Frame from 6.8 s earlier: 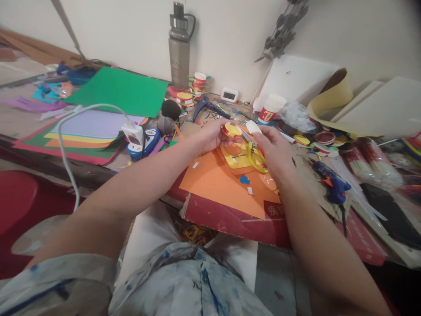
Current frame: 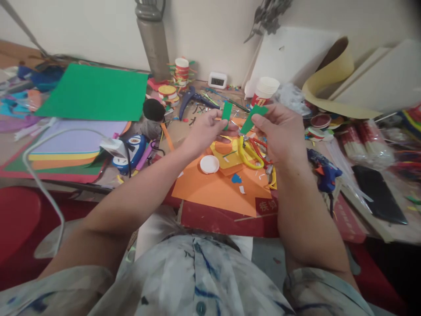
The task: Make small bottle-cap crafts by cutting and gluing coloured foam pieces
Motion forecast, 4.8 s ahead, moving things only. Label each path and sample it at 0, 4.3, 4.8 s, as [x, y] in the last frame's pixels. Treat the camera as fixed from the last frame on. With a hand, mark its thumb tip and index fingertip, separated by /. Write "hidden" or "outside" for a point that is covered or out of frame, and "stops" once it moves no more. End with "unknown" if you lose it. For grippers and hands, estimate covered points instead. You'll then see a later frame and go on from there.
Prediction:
larger green foam piece: [253, 118] hidden [269, 169]
pink pen: [144, 157] [170, 106] [264, 104]
left hand: [235, 118]/[229, 119] [241, 170]/[248, 174] [248, 165]/[270, 169]
right hand: [247, 111]/[250, 116] [170, 112]/[174, 112] [257, 114]/[258, 105]

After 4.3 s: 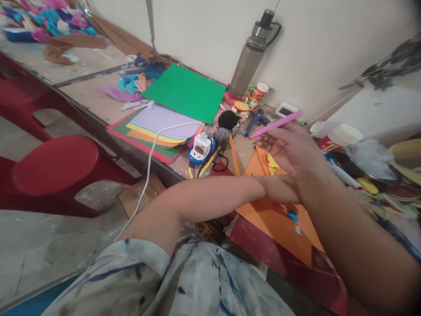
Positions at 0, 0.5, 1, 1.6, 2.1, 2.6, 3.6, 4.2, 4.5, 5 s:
larger green foam piece: hidden [351, 221] [357, 233] [328, 164] [324, 167] [324, 168] [322, 172] [293, 134] [296, 140] [300, 140]
pink pen: [276, 125] [373, 154] [351, 159] [368, 167] [356, 169] [353, 172] [360, 174] outside outside [386, 174]
left hand: [297, 204]/[305, 213] [327, 206]/[344, 219] [321, 210]/[340, 225] [326, 173]/[315, 179] [321, 177]/[315, 183] [323, 181]/[316, 185] [327, 188]/[323, 190] [296, 135]/[304, 144] [298, 139]/[305, 146] [304, 140]/[309, 149]
right hand: [265, 128]/[268, 129] [350, 159]/[358, 151] [328, 167]/[336, 160] [329, 165]/[332, 161] [316, 167]/[322, 160] [318, 169]/[320, 162] [320, 169]/[329, 170] outside outside/[402, 164] [379, 157]/[348, 160]

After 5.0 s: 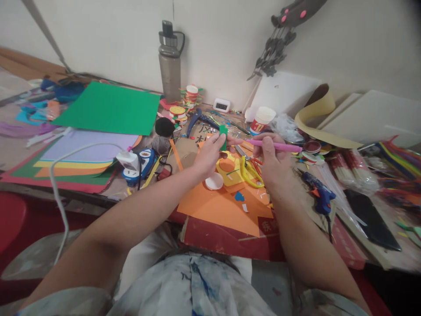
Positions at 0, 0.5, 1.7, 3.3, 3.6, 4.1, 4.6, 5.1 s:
larger green foam piece: [223, 134] [221, 134] [220, 134] [214, 119] [221, 127] [227, 128] [234, 130] [242, 147]
pink pen: [275, 146] [274, 146] [273, 141] [196, 237] [192, 234] hidden hidden hidden
left hand: [226, 133]/[231, 140] [225, 132]/[229, 138] [223, 130]/[227, 137] [212, 116]/[224, 118] [218, 117]/[232, 115] [201, 126]/[220, 139] [236, 134]/[236, 140] [250, 150]/[245, 154]
right hand: [265, 135]/[255, 142] [263, 137]/[254, 142] [264, 131]/[256, 137] [200, 253]/[210, 249] [197, 255]/[196, 242] [193, 227]/[194, 218] unknown

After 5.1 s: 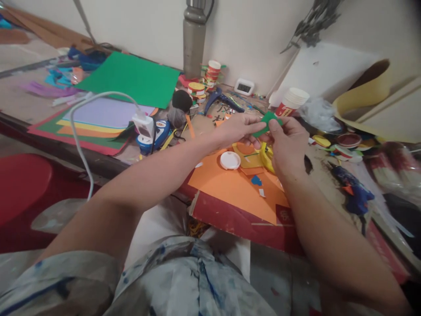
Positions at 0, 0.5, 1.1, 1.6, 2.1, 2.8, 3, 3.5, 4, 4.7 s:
larger green foam piece: [267, 123] [262, 123] [258, 117] [238, 89] [232, 81] [260, 120] [257, 116] [262, 123] [269, 127] [260, 131]
small green foam strip: hidden hidden [263, 126] [258, 130] [257, 132] [267, 127] [265, 127] [259, 123] [253, 118] [257, 121]
left hand: [277, 126]/[269, 132] [274, 118]/[261, 131] [265, 120]/[257, 128] [237, 89]/[239, 94] [234, 82]/[233, 87] [270, 126]/[259, 124] [266, 124]/[259, 121] [271, 129]/[264, 126] [261, 121]/[249, 125] [263, 126]/[256, 130]
right hand: [268, 117]/[270, 124] [266, 120]/[269, 124] [272, 121]/[272, 121] [266, 124]/[266, 123] [266, 126]/[264, 123] [273, 122]/[274, 121] [273, 121]/[274, 121] [273, 122]/[273, 121] [273, 121]/[279, 122] [267, 125]/[270, 124]

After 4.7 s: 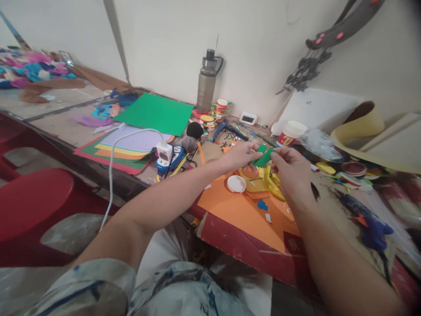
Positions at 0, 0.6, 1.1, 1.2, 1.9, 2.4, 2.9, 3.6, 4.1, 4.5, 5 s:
larger green foam piece: [264, 158] [266, 156] [296, 150] [293, 149] [270, 156] [266, 152] [267, 153] [267, 161] [279, 158] [280, 157] [282, 159]
small green foam strip: [261, 150] [264, 148] [244, 150] [239, 151] [218, 154] stops
left hand: [266, 154]/[260, 157] [268, 154]/[260, 157] [225, 150]/[224, 147] [223, 150]/[221, 146] [271, 158]/[266, 158] [277, 154]/[258, 159] [276, 157]/[261, 160] [276, 164]/[262, 165] [276, 167]/[272, 167] [286, 166]/[274, 173] [278, 168]/[279, 172]
right hand: [270, 153]/[273, 152] [269, 152]/[275, 154] [297, 143]/[303, 150] [293, 144]/[298, 149] [268, 150]/[275, 154] [253, 161]/[264, 144] [261, 163]/[262, 146] [265, 160]/[267, 152] [274, 156]/[284, 157] [275, 162]/[282, 158] [276, 162]/[284, 158]

